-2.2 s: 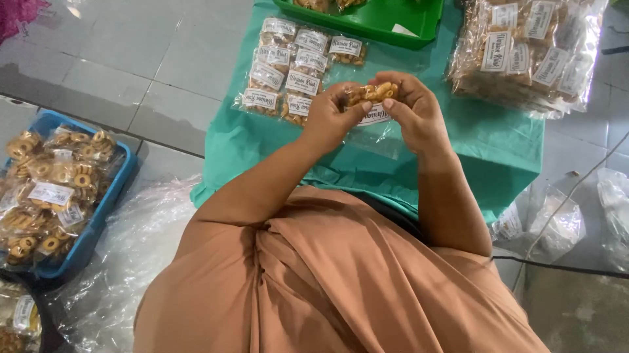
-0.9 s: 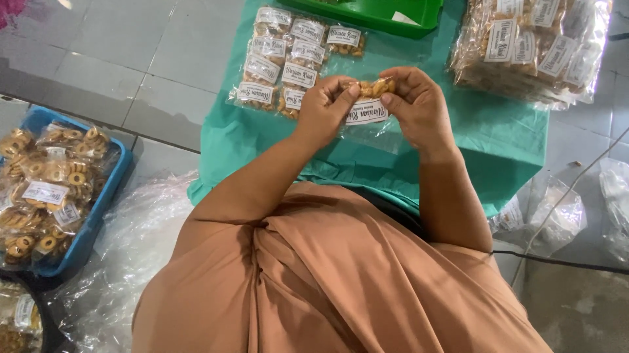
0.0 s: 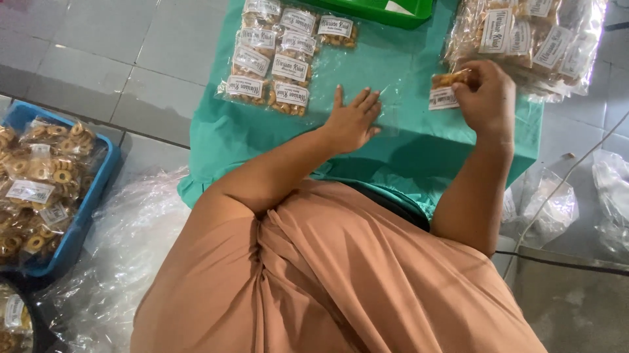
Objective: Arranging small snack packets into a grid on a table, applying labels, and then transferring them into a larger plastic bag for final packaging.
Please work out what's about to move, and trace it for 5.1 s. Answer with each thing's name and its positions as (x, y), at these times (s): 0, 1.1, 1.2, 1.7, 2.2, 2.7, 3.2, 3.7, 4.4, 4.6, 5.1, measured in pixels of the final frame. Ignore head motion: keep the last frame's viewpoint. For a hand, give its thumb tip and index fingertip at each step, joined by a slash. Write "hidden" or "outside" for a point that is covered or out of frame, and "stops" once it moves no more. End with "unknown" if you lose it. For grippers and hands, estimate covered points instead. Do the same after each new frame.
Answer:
small labeled snack packet: (448, 90) (341, 59) (339, 58) (335, 61) stops
left hand: (380, 129)/(381, 103) (381, 126)/(388, 94) (379, 127)/(387, 95) (356, 102)/(349, 76) (364, 109)/(357, 79) (361, 116)/(362, 82) (361, 117)/(358, 83) (363, 117)/(358, 83) (372, 123)/(361, 86) stops
right hand: (458, 84)/(463, 67) (356, 50)/(355, 46) (353, 57)/(356, 48) (366, 70)/(367, 57) (425, 59)/(430, 45) (349, 54)/(350, 39) (348, 69)/(341, 62) (351, 64)/(340, 58) outside outside outside

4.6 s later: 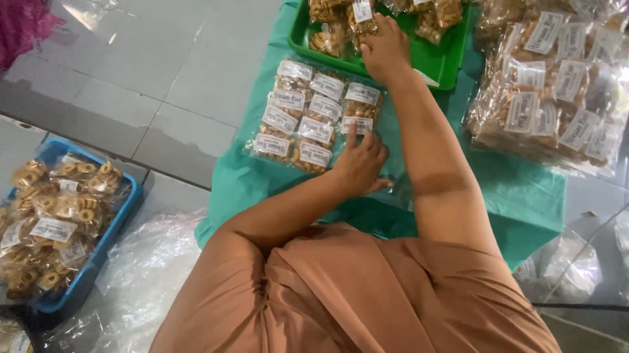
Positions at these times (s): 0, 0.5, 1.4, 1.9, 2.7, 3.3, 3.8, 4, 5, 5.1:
small labeled snack packet: (362, 19) (368, 28) (381, 151) (389, 180) (391, 197) (404, 211) (413, 215) (412, 216) (464, 194) (470, 191)
left hand: (392, 185)/(383, 148) (396, 185)/(383, 149) (379, 152)/(367, 132) (389, 173)/(387, 158) (391, 198)/(385, 146) (403, 202)/(400, 155) (411, 206)/(403, 154) (412, 207)/(403, 148) (408, 206)/(414, 178) (401, 208)/(403, 179)
right hand: (364, 44)/(363, 40) (368, 54)/(374, 44) (406, 166)/(418, 137) (399, 183)/(409, 160) (395, 192)/(399, 169) (411, 201)/(408, 181) (414, 206)/(409, 190) (417, 208)/(407, 191) (480, 184)/(475, 169) (485, 183)/(481, 166)

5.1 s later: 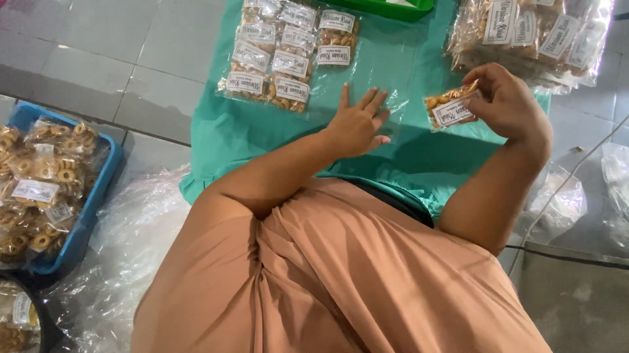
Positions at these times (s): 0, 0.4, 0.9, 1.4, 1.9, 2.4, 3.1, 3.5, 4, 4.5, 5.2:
small labeled snack packet: (453, 108) (438, 96) (360, 77) (331, 80) (327, 84) (324, 83) (324, 81) (326, 75) (327, 69) (320, 71) (320, 71)
left hand: (387, 141)/(388, 111) (387, 129)/(388, 96) (387, 132)/(390, 97) (353, 124)/(348, 92) (354, 129)/(348, 97) (359, 121)/(356, 88) (358, 127)/(360, 97) (357, 120)/(359, 90) (358, 123)/(361, 87) (354, 130)/(361, 89) (356, 130)/(360, 88)
right hand: (468, 100)/(465, 83) (453, 88)/(445, 79) (374, 76)/(375, 63) (352, 78)/(357, 71) (353, 95)/(346, 83) (426, 93)/(425, 85) (341, 69)/(345, 44) (385, 60)/(392, 51) (375, 63)/(378, 65) outside outside

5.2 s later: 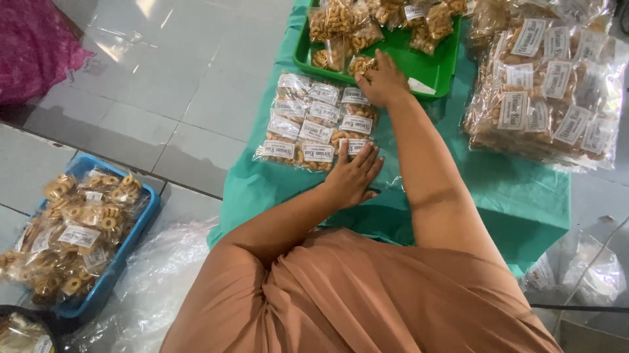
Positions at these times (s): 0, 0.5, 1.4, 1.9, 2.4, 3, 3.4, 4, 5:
small labeled snack packet: (362, 67) (391, 36) (380, 170) (377, 168) (382, 177) (383, 170) (382, 169) (388, 174) (394, 167)
left hand: (379, 195)/(383, 158) (386, 192)/(388, 151) (382, 172)/(378, 157) (378, 172)/(373, 158) (386, 184)/(379, 161) (388, 176)/(372, 151) (385, 172)/(376, 157) (389, 176)/(377, 169) (383, 172)/(373, 160)
right hand: (356, 76)/(366, 75) (393, 53)/(382, 48) (398, 174)/(419, 172) (388, 183)/(398, 167) (395, 179)/(399, 162) (400, 172)/(408, 145) (392, 180)/(401, 161) (398, 178)/(404, 153) (408, 171)/(412, 163)

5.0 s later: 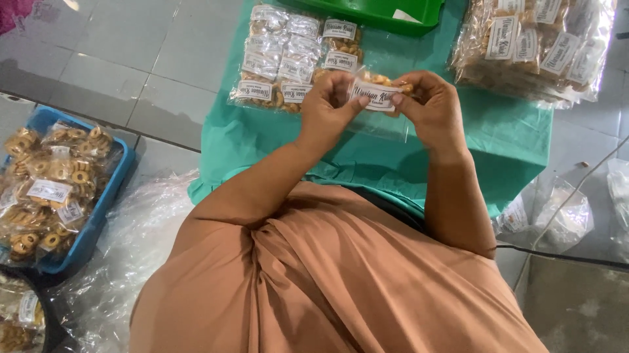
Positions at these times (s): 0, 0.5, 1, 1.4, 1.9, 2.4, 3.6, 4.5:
small labeled snack packet: (375, 93) (366, 117) (371, 125) (372, 126) (365, 142) (364, 137) (369, 120) (365, 106)
left hand: (364, 98)/(354, 86) (374, 117)/(377, 100) (380, 135)/(380, 123) (378, 140)/(376, 125) (379, 116)/(371, 136) (371, 105)/(378, 134) (373, 134)/(376, 119) (365, 120)/(371, 91)
right hand: (390, 97)/(395, 87) (401, 83)/(397, 77) (409, 92)/(419, 94) (404, 116)/(398, 113) (393, 132)/(385, 133) (386, 137)/(384, 133) (385, 118)/(388, 112) (459, 69)/(439, 66)

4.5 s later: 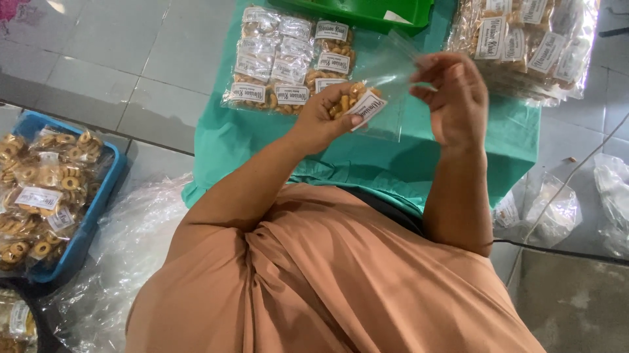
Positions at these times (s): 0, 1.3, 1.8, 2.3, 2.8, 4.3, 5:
small labeled snack packet: (360, 105) (368, 96) (368, 83) (375, 76) (362, 89) (367, 87) (446, 81)
left hand: (360, 119)/(365, 90) (351, 92)/(355, 96) (358, 115)/(360, 110) (359, 118)/(356, 91) (355, 109)/(342, 68) (355, 100)/(355, 77) (398, 132)/(407, 104)
right hand: (453, 68)/(433, 64) (381, 93)/(377, 98) (392, 87)/(398, 86) (388, 91)/(413, 65) (388, 103)/(403, 55) (408, 93)/(399, 73) (459, 87)/(468, 71)

